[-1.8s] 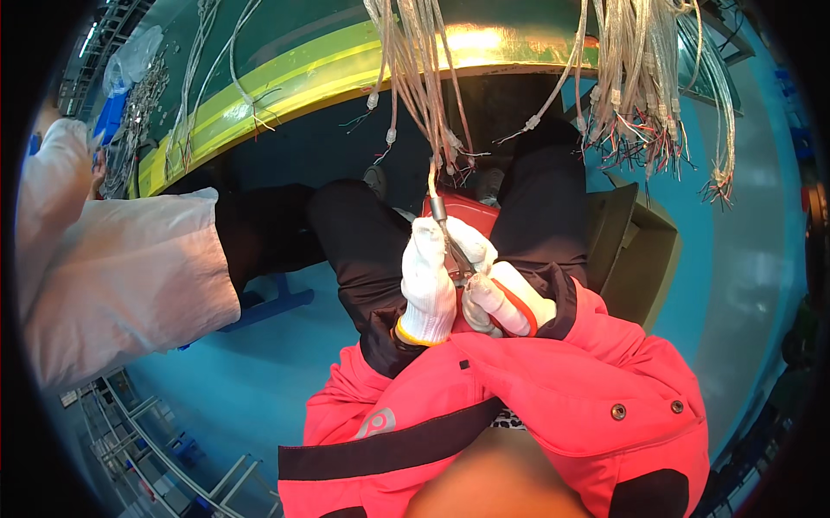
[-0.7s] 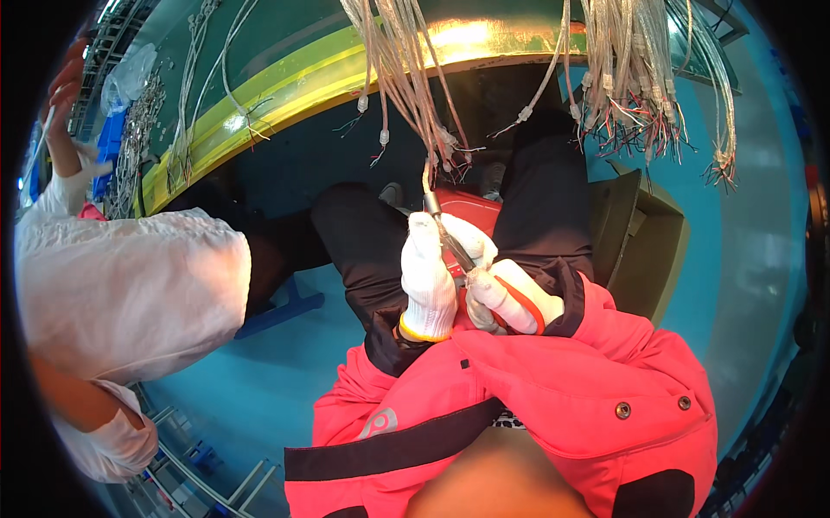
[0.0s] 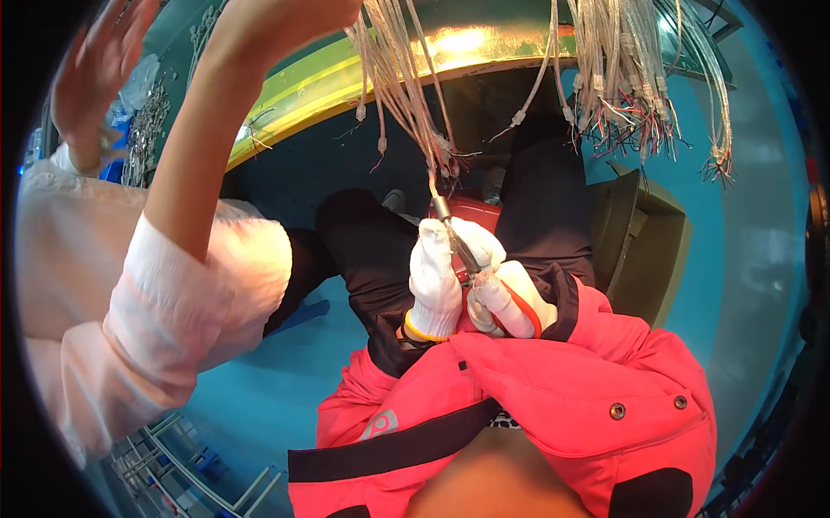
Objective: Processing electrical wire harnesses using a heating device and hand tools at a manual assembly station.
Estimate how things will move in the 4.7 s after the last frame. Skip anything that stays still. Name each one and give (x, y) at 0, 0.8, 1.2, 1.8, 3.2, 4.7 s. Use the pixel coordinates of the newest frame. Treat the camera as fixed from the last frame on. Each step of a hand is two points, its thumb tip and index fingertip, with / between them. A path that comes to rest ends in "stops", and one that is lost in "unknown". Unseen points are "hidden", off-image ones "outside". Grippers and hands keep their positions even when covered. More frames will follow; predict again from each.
red-handled scissors: (482, 278) (487, 273) (488, 265) (492, 252) (493, 260) (487, 208)
clear braided cable with connector: (441, 207) (451, 205) (450, 198) (433, 180) (474, 202) (395, 180)
left hand: (421, 223)/(472, 264) (432, 231)/(466, 245) (453, 228)/(472, 218) (457, 233)/(450, 185) (449, 249)/(443, 253) (379, 214)/(406, 237)
right hand: (482, 279)/(497, 322) (490, 266)/(486, 304) (478, 262)/(492, 304) (469, 277)/(490, 258) (468, 282)/(505, 264) (484, 227)/(498, 211)

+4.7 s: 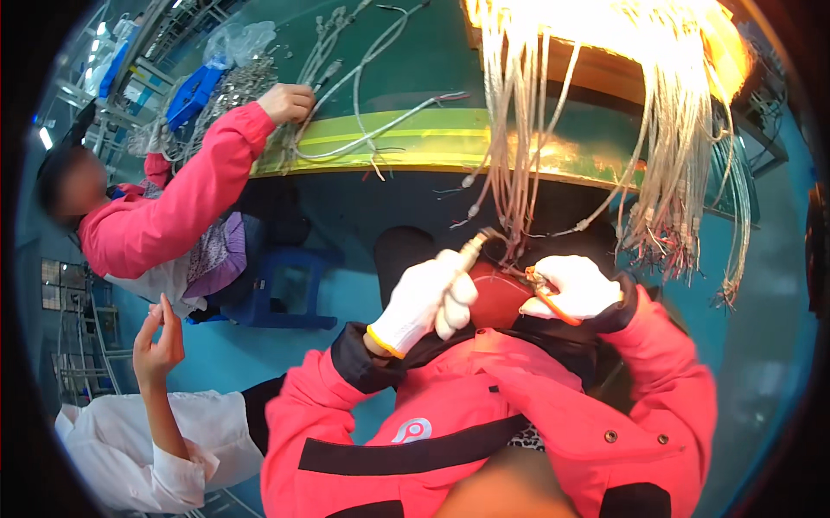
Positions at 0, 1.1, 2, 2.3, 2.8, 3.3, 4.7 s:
red-handled scissors: (534, 285) (511, 287) (552, 318) (561, 229) hidden hidden (569, 285)
clear braided cable with connector: (477, 241) (381, 230) (437, 321) (371, 258) (225, 113) (274, 65) (299, 90)
left hand: (455, 263)/(470, 288) (504, 306)/(489, 290) (376, 322)/(398, 331) (295, 279)/(327, 277) outside/(147, 10) (278, 23)/(277, 29) (481, 34)/(453, 25)
right hand: (528, 299)/(542, 289) (499, 314)/(502, 320) (535, 348)/(536, 354) (556, 224)/(552, 227) (571, 213)/(567, 211) (569, 228)/(560, 224) (558, 280)/(560, 289)

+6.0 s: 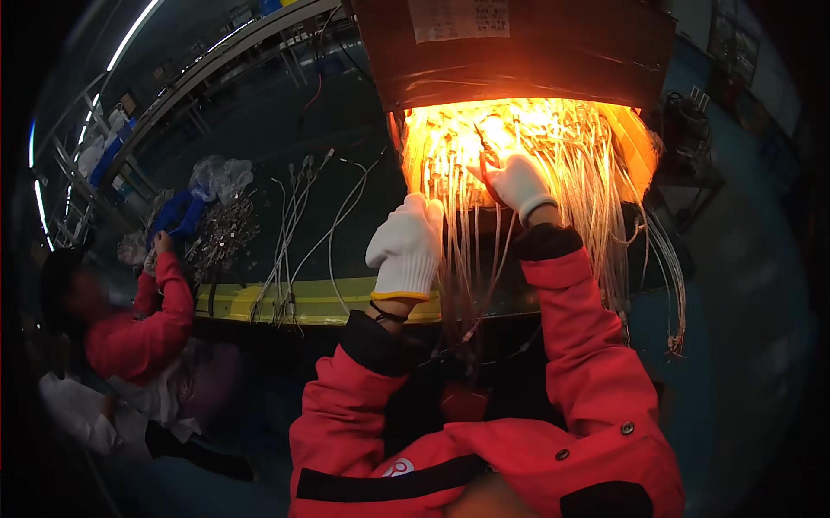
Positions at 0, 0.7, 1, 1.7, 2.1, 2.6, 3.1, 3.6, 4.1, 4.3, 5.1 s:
red-handled scissors: (486, 158) (458, 166) (458, 168) (476, 167) (442, 387) (451, 398) (472, 397) (444, 434) (435, 427) (431, 429) (440, 433)
clear braided cable with connector: hidden (434, 237) (431, 239) (358, 247) (406, 359) (404, 330) (344, 368) (352, 409) (384, 389) (383, 389) (390, 392)
left hand: (439, 210)/(422, 227) (420, 210)/(412, 215) (405, 186)/(397, 191) (268, 154)/(250, 131) (384, 344)/(388, 330) (380, 387)/(375, 372) (373, 411)/(375, 387) (346, 405)/(371, 405) (382, 387)/(406, 389) (386, 387)/(401, 395) (403, 389)/(415, 398)
right hand: (462, 177)/(486, 179) (446, 184)/(473, 184) (445, 183)/(470, 185) (467, 164)/(488, 169) (426, 395)/(411, 393) (432, 410)/(423, 405) (452, 393)/(452, 396) (438, 428)/(456, 449) (441, 412)/(453, 449) (434, 422)/(454, 454) (424, 438)/(446, 452)

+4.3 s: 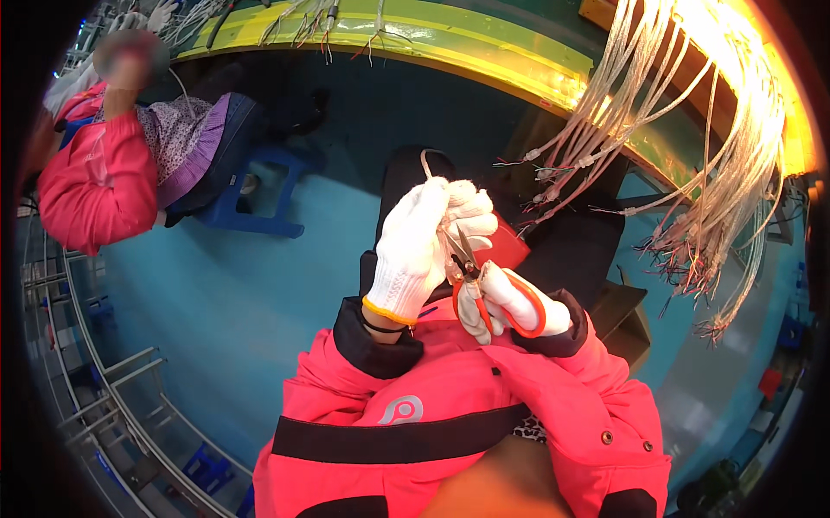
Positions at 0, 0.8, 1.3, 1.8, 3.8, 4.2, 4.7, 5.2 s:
clear braided cable with connector: (432, 184) (430, 193) (435, 194) (436, 191) (450, 194) stops
left hand: (438, 183)/(455, 204) (452, 196)/(463, 216) (438, 193)/(456, 211) (443, 199)/(467, 208) (443, 195)/(470, 219) (443, 196)/(473, 219) (447, 205)/(470, 216) (445, 197)/(470, 218)
right hand: (488, 266)/(487, 323) (451, 281)/(464, 308) (450, 291)/(478, 296) (457, 298)/(473, 310) (490, 278)/(498, 319) (490, 278)/(501, 322) (486, 277)/(496, 320) (460, 286)/(476, 295)

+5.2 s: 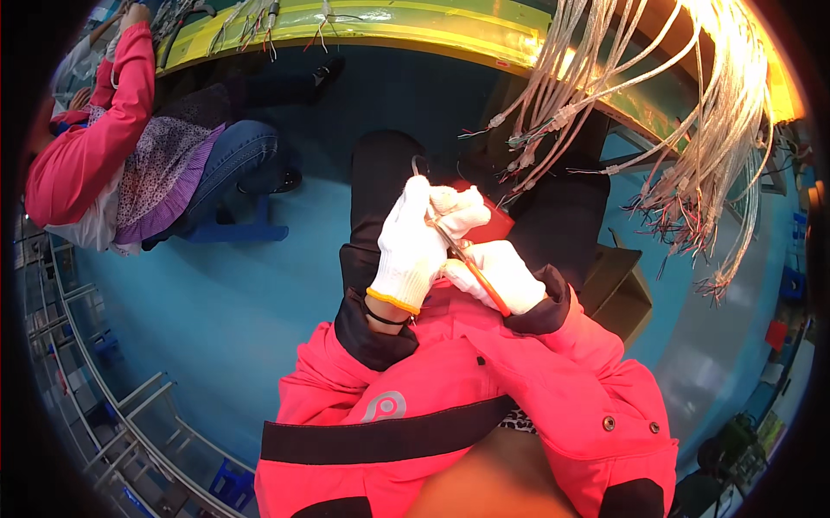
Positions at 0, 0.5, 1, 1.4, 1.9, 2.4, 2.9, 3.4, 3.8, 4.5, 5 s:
red-handled scissors: (464, 260) (465, 258) (473, 261) (470, 260) (471, 256) (478, 257) (474, 252) (477, 250) (480, 247) (484, 228) (497, 246)
clear braided cable with connector: (418, 175) (424, 174) (429, 174) (419, 176) (430, 171) (453, 182) (454, 179) (459, 187) (461, 185) (426, 166) (433, 167)
left hand: (415, 179)/(444, 198) (425, 176)/(441, 214) (426, 174)/(460, 205) (418, 187)/(454, 206) (417, 188)/(449, 197) (438, 196)/(468, 204) (434, 195)/(472, 192) (445, 206)/(473, 199) (447, 204)/(473, 197) (441, 167)/(471, 151) (451, 184)/(475, 173)
right hand: (442, 271)/(462, 278) (447, 271)/(462, 287) (459, 262)/(479, 288) (459, 262)/(481, 296) (472, 254)/(487, 301) (477, 257)/(479, 304) (479, 248)/(474, 299) (488, 242)/(476, 300) (491, 241)/(489, 295) (481, 241)/(510, 222) (477, 253)/(514, 265)

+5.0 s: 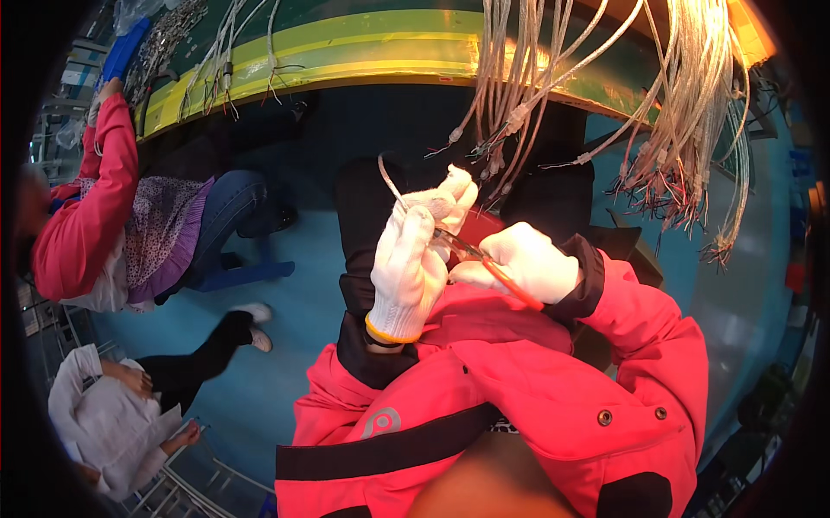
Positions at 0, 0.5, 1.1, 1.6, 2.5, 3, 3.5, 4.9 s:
red-handled scissors: (482, 259) (500, 260) (519, 270) (530, 212) (516, 262) (529, 287) (512, 289) (524, 274)
clear braided cable with connector: (399, 198) (421, 206) (441, 216) (467, 227) (481, 203) (499, 232) (496, 230) (479, 249)
left hand: (420, 211)/(442, 195) (446, 227)/(445, 225) (462, 242)/(473, 245) (466, 238)/(479, 248) (499, 240)/(499, 221) (497, 275)/(508, 269) (478, 257)/(485, 240) (467, 250)/(493, 250)
right hand: (462, 271)/(503, 274) (485, 261)/(522, 280) (507, 295)/(519, 289) (499, 221)/(499, 218) (500, 294)/(526, 257) (516, 317)/(522, 318) (492, 304)/(498, 312) (513, 279)/(528, 313)

